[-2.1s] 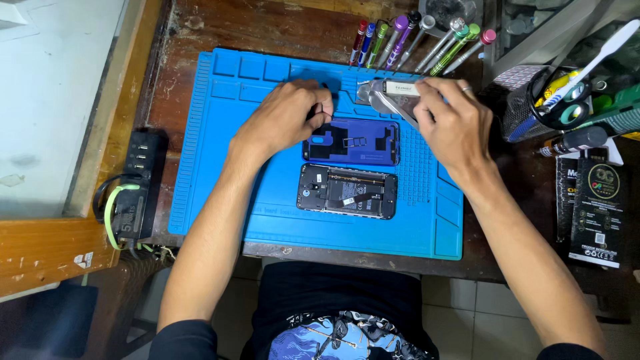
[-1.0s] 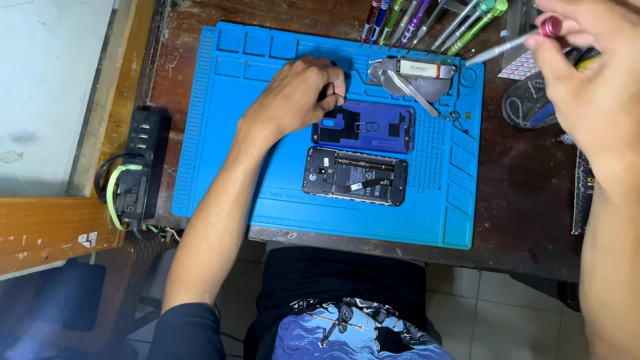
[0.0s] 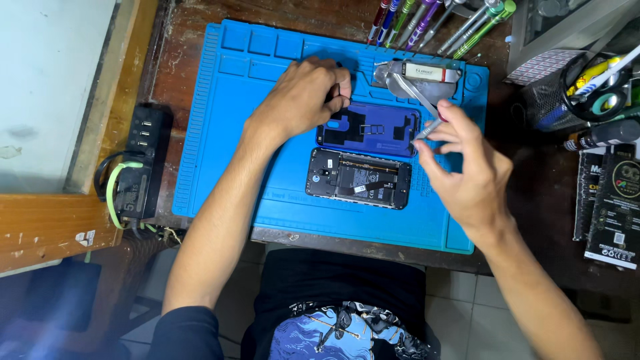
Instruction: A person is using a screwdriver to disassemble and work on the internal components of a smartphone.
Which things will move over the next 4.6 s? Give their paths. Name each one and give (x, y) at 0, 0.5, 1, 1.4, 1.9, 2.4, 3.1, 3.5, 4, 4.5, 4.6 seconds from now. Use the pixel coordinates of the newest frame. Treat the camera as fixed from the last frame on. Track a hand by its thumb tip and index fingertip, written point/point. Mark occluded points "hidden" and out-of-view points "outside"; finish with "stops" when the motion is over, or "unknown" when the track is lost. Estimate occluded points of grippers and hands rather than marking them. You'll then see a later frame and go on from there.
silver precision screwdriver with red cap: (428, 129) (416, 119) (353, 132) (350, 134) (344, 143) (344, 142) (346, 146) (347, 145) (348, 146) (352, 142) (352, 142)
right hand: (422, 138)/(445, 110) (388, 138)/(446, 82) (343, 151)/(367, 101) (340, 150)/(363, 103) (335, 150)/(347, 123) (335, 154)/(347, 128) (345, 154)/(349, 127) (336, 153)/(349, 129) (346, 153)/(353, 128) (354, 149)/(359, 125) (354, 148)/(359, 124)

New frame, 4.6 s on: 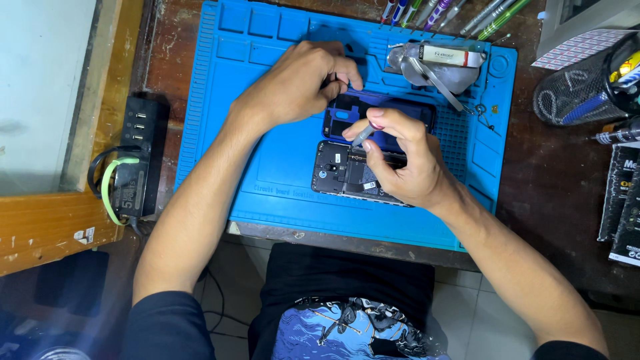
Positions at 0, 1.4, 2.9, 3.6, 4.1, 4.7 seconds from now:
silver precision screwdriver with red cap: (363, 135) (361, 137) (358, 140) (359, 137) (362, 133) (400, 106)
left hand: (335, 85)/(358, 90) (328, 82)/(353, 88) (328, 82)/(353, 89) (328, 82)/(353, 88) (327, 83)/(352, 89) (354, 114)/(356, 121)
right hand: (365, 143)/(372, 117) (362, 144)/(370, 121) (349, 150)/(364, 124) (354, 146)/(369, 116) (359, 143)/(372, 111) (372, 130)/(426, 77)

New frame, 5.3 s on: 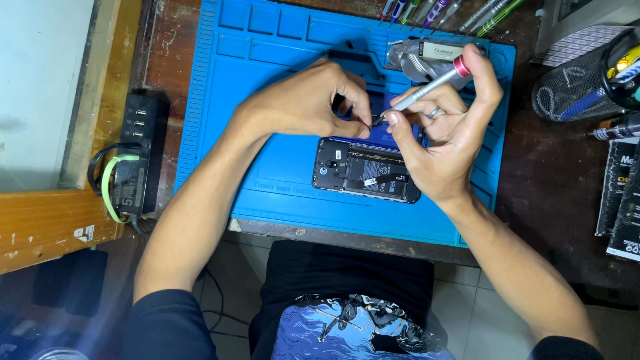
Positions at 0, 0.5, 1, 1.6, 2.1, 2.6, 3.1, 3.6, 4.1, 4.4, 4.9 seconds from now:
silver precision screwdriver with red cap: (422, 92) (427, 91) (425, 93) (379, 114) (339, 113) (337, 113) (337, 115) (336, 112) (336, 112) (331, 122) (325, 127)
left hand: (367, 138)/(366, 136) (361, 129)/(364, 134) (359, 130)/(362, 131) (352, 97)/(352, 83) (333, 98)/(340, 84) (332, 98)/(340, 86) (336, 99)/(341, 86) (331, 97)/(338, 87) (337, 98)/(337, 88) (328, 97)/(340, 88) (325, 101)/(340, 87)
right hand: (392, 108)/(466, 54) (398, 104)/(474, 53) (395, 109)/(470, 58) (361, 136)/(407, 83) (330, 132)/(356, 79) (326, 132)/(349, 84) (316, 131)/(345, 91) (312, 127)/(344, 83) (319, 126)/(350, 84) (314, 133)/(335, 104) (322, 137)/(324, 112)

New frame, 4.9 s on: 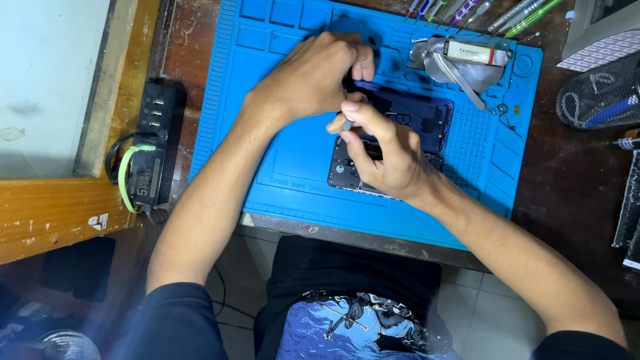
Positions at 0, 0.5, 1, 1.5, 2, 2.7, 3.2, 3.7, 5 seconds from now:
left hand: (345, 97)/(361, 83) (354, 94)/(362, 84) (348, 102)/(359, 86) (349, 100)/(362, 84) (359, 96)/(361, 83) (350, 90)/(359, 85) (346, 93)/(361, 85) (343, 96)/(359, 85) (354, 92)/(359, 86)
right hand: (342, 134)/(348, 109) (334, 133)/(347, 114) (341, 133)/(354, 100) (347, 131)/(355, 101) (349, 127)/(356, 104) (354, 127)/(366, 94) (355, 129)/(361, 100) (351, 129)/(359, 98) (347, 128)/(359, 100)

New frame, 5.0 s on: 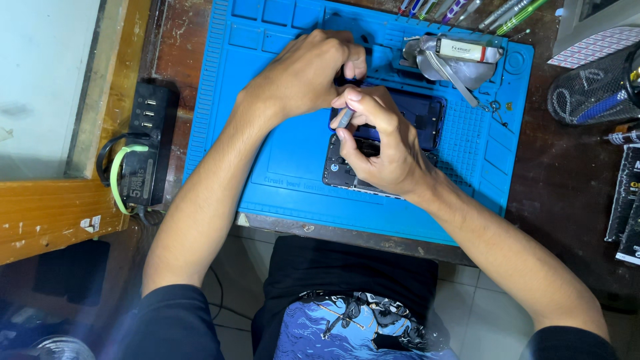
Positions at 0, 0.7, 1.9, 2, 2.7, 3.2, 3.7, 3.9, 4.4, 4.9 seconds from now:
silver precision screwdriver with red cap: (345, 118) (344, 118) (355, 103) (355, 104) (375, 90) (423, 59) (479, 37) (475, 41) (414, 81) (350, 111)
left hand: (347, 90)/(352, 84) (336, 89)/(353, 84) (334, 96)/(341, 91) (333, 97)/(341, 92) (328, 103)/(346, 111) (358, 118)/(363, 121) (365, 116)/(377, 120) (366, 121)/(378, 123) (349, 94)/(347, 72) (340, 98)/(343, 69)
right hand: (339, 126)/(350, 97) (339, 125)/(348, 95) (339, 124)/(376, 64) (339, 125)/(373, 67) (353, 112)/(403, 51) (393, 76)/(474, 22) (447, 47)/(552, 4) (442, 52)/(549, 6) (384, 98)/(463, 35) (337, 131)/(369, 74)

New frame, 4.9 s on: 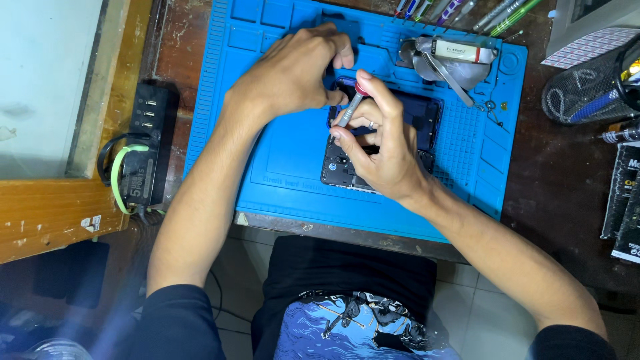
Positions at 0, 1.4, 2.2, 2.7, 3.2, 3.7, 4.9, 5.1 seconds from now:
silver precision screwdriver with red cap: (348, 112) (338, 130) (341, 129) (337, 133) (339, 129) (336, 135) (338, 133) (335, 138)
right hand: (335, 132)/(366, 76) (336, 142)/(339, 113) (344, 136)/(349, 107) (343, 139)/(340, 116) (334, 139)/(340, 113) (335, 143)/(342, 116) (345, 138)/(340, 116) (324, 145)/(337, 123)

